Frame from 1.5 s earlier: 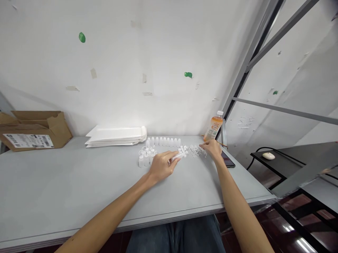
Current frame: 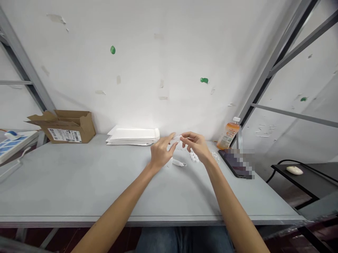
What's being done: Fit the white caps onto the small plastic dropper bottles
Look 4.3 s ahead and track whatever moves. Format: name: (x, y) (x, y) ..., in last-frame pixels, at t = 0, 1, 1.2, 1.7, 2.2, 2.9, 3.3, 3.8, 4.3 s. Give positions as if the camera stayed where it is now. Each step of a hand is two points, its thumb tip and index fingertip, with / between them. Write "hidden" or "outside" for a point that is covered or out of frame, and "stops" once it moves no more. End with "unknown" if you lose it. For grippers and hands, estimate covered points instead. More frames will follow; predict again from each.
small translucent dropper bottle: (176, 140) (165, 144) stops
small translucent dropper bottle: (178, 162) (178, 162) (178, 162) (178, 162) (178, 163) (186, 158) (186, 160) (186, 166) (187, 164)
small white bottle cap: (184, 165) (184, 165) (184, 165) (184, 165) (182, 165) hidden hidden (190, 163) (190, 160)
left hand: (177, 143)/(175, 134) (155, 142)/(156, 146) (157, 144)/(156, 150) (158, 145)/(156, 151) (155, 134)/(157, 137) (188, 164)/(194, 159) (186, 163)/(185, 161) (189, 167)/(190, 168) (192, 161)/(191, 168)
right hand: (181, 138)/(180, 138) (167, 144)/(166, 144) (167, 144)/(166, 144) (167, 145)/(166, 144) (179, 161)/(181, 163) (190, 157)/(193, 160) (188, 157)/(190, 162) (195, 161)/(191, 161) (195, 158)/(191, 160)

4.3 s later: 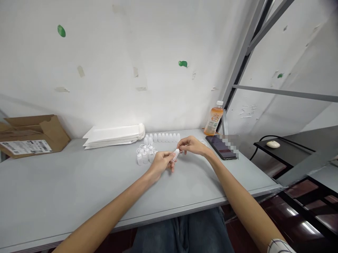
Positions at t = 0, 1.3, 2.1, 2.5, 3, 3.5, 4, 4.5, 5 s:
small translucent dropper bottle: (175, 156) (176, 154) (177, 156) (176, 156) (175, 150) (170, 145) stops
small white bottle cap: (177, 151) (178, 150) (178, 151) (178, 152) (178, 147) (174, 144) (173, 144) (174, 144) hidden
left hand: (178, 153)/(178, 160) (179, 155)/(179, 156) (181, 156)/(181, 160) (179, 155)/(180, 161) (178, 148)/(174, 142) (168, 143)/(167, 148) (170, 145)/(171, 154) (172, 149)/(171, 147) (172, 148)/(172, 152)
right hand: (181, 149)/(177, 151) (182, 145)/(179, 146) (173, 149)/(184, 154) (173, 150)/(183, 154) (179, 145)/(178, 147) (175, 145)/(174, 144) (175, 143)/(174, 144) (176, 144)/(174, 145) (189, 140)/(190, 141)

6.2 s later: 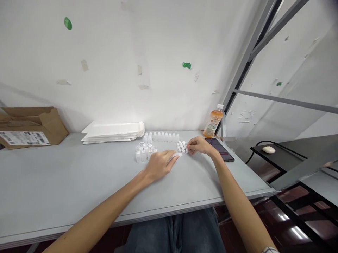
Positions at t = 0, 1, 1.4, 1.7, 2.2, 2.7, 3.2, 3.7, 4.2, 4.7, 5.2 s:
small translucent dropper bottle: (176, 155) (171, 150) (171, 147) (171, 146) (177, 156) (178, 157) (177, 156) (172, 148) (168, 126) (155, 138) (154, 138)
left hand: (176, 156)/(176, 157) (171, 152)/(173, 147) (171, 149)/(171, 152) (173, 147)/(171, 155) (178, 157)/(178, 160) (179, 159)/(178, 160) (178, 159)/(178, 158) (173, 150)/(175, 143) (134, 123)/(139, 123) (135, 129)/(138, 134) (134, 129)/(138, 133)
right hand: (185, 149)/(188, 149) (175, 145)/(174, 149) (177, 141)/(178, 146) (177, 137)/(178, 142) (197, 133)/(198, 137) (195, 142)/(191, 141) (195, 141)/(190, 141) (178, 144)/(176, 144) (163, 122)/(162, 123) (159, 136)/(157, 138) (158, 136)/(155, 134)

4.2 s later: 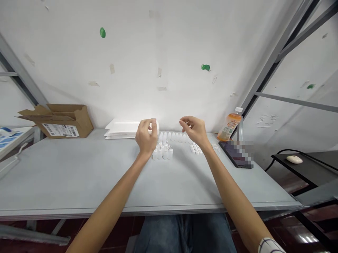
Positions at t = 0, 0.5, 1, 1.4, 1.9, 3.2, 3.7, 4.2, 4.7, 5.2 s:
small translucent dropper bottle: (185, 127) (169, 138) (169, 137) hidden hidden hidden hidden hidden hidden hidden
small translucent dropper bottle: (171, 153) (171, 153) (171, 153) (171, 153) (171, 154) (188, 150) (184, 152) (178, 151) stops
small white bottle cap: hidden hidden hidden hidden hidden (188, 144) (185, 147) (180, 146) stops
left hand: (155, 122)/(158, 122) (152, 128)/(154, 133) (151, 128)/(155, 132) (159, 128)/(161, 132) (163, 130)/(164, 133) (188, 157)/(188, 157) (186, 153)/(185, 155) (182, 148)/(181, 154) stops
right hand: (181, 123)/(180, 124) (173, 136)/(171, 138) (173, 136)/(170, 134) (177, 145)/(176, 144) (173, 148)/(172, 150) (191, 142)/(190, 143) (187, 144)/(187, 144) (182, 144)/(180, 145) (182, 146)/(181, 148) (182, 146)/(177, 148)

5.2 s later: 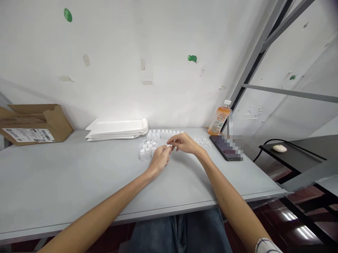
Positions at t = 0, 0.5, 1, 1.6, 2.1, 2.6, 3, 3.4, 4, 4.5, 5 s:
small translucent dropper bottle: (167, 150) (168, 150) (169, 149) (171, 151) (171, 151) (171, 148) (170, 146) (171, 144) stops
small white bottle cap: (168, 145) (169, 145) (170, 145) (173, 146) (173, 147) (174, 144) (173, 143) (174, 141) stops
left hand: (171, 147)/(170, 153) (169, 147)/(168, 152) (172, 146)/(171, 152) (177, 150)/(173, 152) (176, 151)/(171, 155) (178, 148)/(173, 146) (175, 145)/(174, 145) (172, 141)/(174, 145) (171, 139)/(172, 146) (177, 145)/(173, 143) (170, 140)/(175, 150)
right hand: (172, 144)/(167, 146) (174, 144)/(167, 147) (176, 140)/(170, 141) (172, 138)/(181, 144) (170, 144)/(178, 149) (172, 141)/(181, 146) (172, 141)/(178, 145) (174, 139)/(176, 143) (176, 138)/(178, 142) (175, 137)/(183, 143) (175, 137)/(178, 141)

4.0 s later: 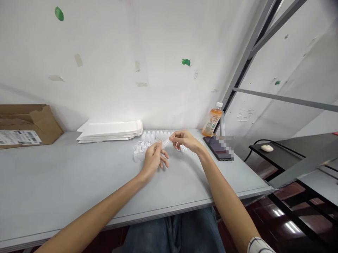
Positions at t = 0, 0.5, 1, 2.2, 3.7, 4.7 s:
small white bottle cap: (171, 141) (172, 140) (170, 141) hidden (179, 147) hidden
left hand: (165, 140)/(165, 147) (170, 146)/(167, 144) (163, 141)/(169, 151) (166, 142)/(167, 149) (167, 143)/(167, 144) (168, 146)/(170, 147)
right hand: (169, 139)/(172, 143) (168, 138)/(176, 144) (168, 138)/(171, 142) (176, 133)/(177, 134) (183, 148)/(179, 149) (171, 140)/(171, 143)

